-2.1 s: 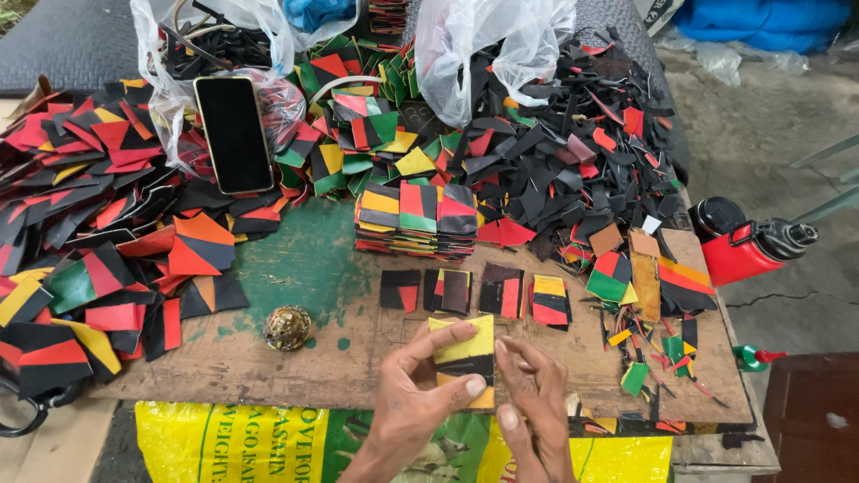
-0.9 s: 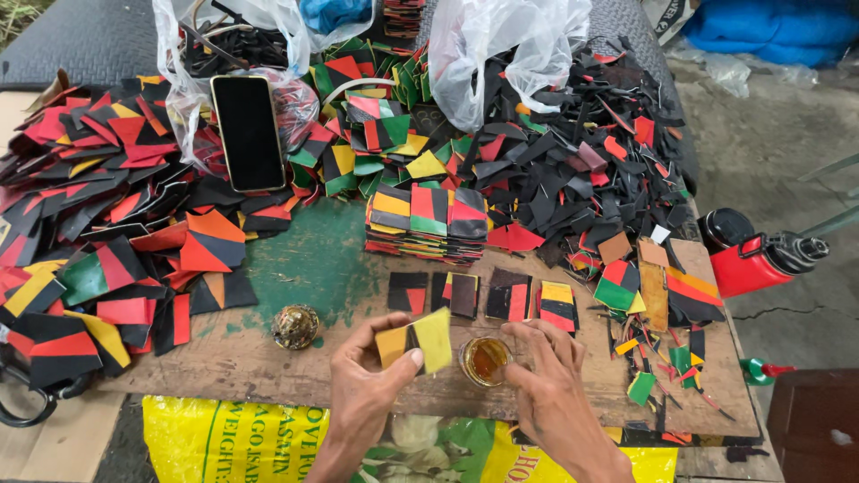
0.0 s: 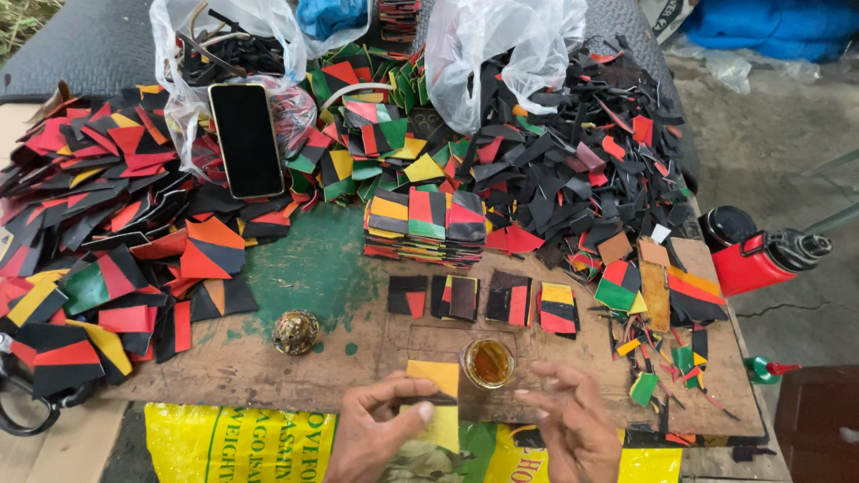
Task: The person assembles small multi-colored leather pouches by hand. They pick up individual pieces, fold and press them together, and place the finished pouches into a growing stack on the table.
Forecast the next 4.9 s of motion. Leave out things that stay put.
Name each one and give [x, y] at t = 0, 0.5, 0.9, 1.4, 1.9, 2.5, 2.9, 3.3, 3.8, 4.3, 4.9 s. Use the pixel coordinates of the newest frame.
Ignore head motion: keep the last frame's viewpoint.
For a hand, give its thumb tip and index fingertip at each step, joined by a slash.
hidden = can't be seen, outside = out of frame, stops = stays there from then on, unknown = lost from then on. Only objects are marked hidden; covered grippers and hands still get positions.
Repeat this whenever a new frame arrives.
yellow, black and orange leather piece: [434, 402] [474, 399] [471, 393] [466, 379] [465, 376] [465, 378] [454, 364] [446, 367] [384, 302] [409, 298] [405, 297]
left hand: [429, 414]/[436, 391] [480, 415]/[485, 374] [480, 410]/[484, 370] [480, 404]/[477, 351] [483, 404]/[477, 350] [481, 404]/[476, 350] [472, 386]/[465, 335] [462, 387]/[453, 338] [392, 318]/[386, 284] [412, 303]/[411, 274] [352, 322]/[332, 280]
right hand: [541, 408]/[525, 392] [506, 407]/[511, 362] [508, 416]/[509, 376] [507, 431]/[502, 389] [498, 424]/[502, 374] [498, 424]/[501, 375] [492, 430]/[493, 387] [500, 446]/[484, 407] [534, 420]/[516, 390] [533, 403]/[488, 361] [545, 401]/[515, 380]

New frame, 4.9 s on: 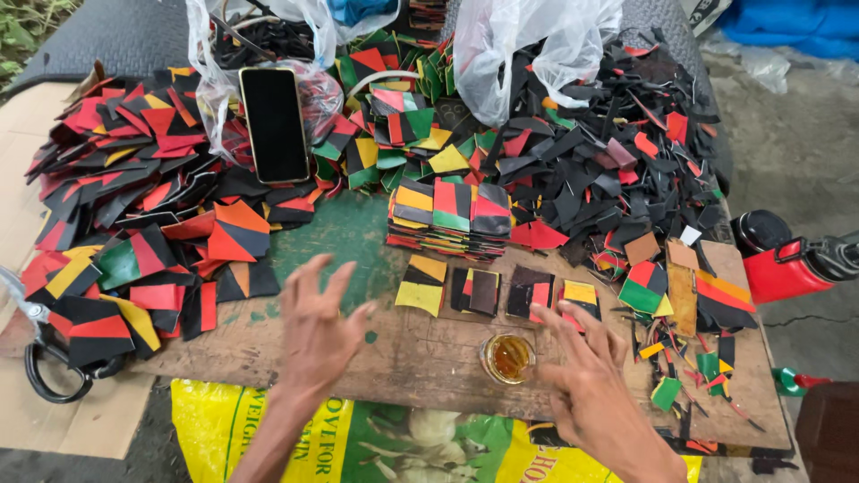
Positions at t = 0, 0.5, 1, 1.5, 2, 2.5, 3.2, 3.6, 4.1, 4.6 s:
black leather piece with red stripe: [491, 208] [491, 208] [491, 208] [501, 211] [511, 239] [480, 377] [495, 384] [501, 384] [500, 382] [498, 372]
left hand: [370, 312]/[351, 269] [313, 352]/[304, 297] [480, 225]/[476, 188] [486, 233]/[489, 182] [495, 246]/[490, 228] [470, 363]/[470, 352] [501, 400]/[508, 352] [503, 399]/[508, 354] [504, 395]/[509, 347] [499, 382]/[504, 339]
right hand: [564, 400]/[534, 377] [556, 398]/[534, 384] [552, 396]/[536, 387] [553, 395]/[535, 384] [547, 419]/[528, 382] [568, 410]/[565, 383] [530, 403]/[527, 354] [530, 404]/[527, 352] [527, 411]/[528, 360] [529, 418]/[522, 377]

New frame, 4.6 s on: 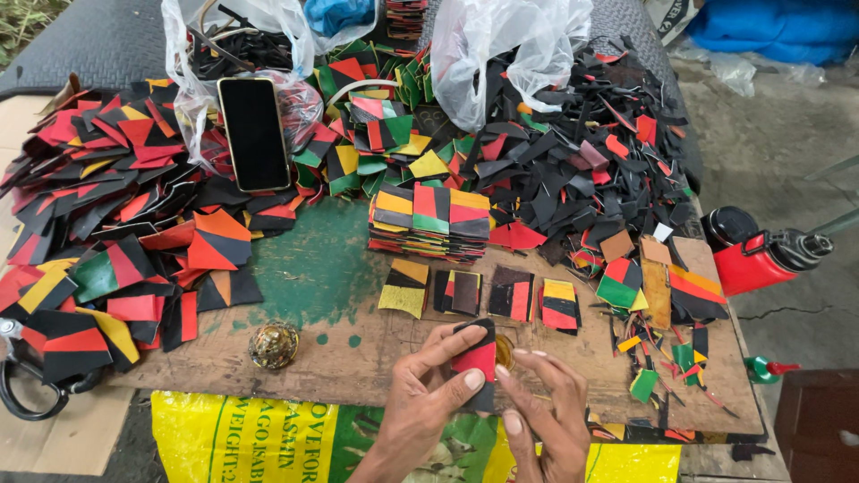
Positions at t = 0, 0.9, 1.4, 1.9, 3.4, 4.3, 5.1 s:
black leather piece with red stripe: [474, 364] [465, 348] [473, 367] [463, 360] [425, 289] [411, 287] [411, 287]
black leather piece with yellow stripe: [393, 205] [393, 205] [393, 205] [393, 205] [393, 205] [393, 207] [475, 380]
left hand: [480, 378]/[484, 336] [479, 375]/[472, 317] [479, 395]/[481, 338] [474, 385]/[470, 329] [424, 281]/[412, 281] [386, 206]/[378, 181] [469, 381]/[466, 348]
right hand: [510, 411]/[503, 372] [504, 427]/[498, 369] [530, 400]/[514, 345] [509, 422]/[495, 367] [541, 388]/[523, 377] [541, 409]/[527, 390] [509, 397]/[518, 352]

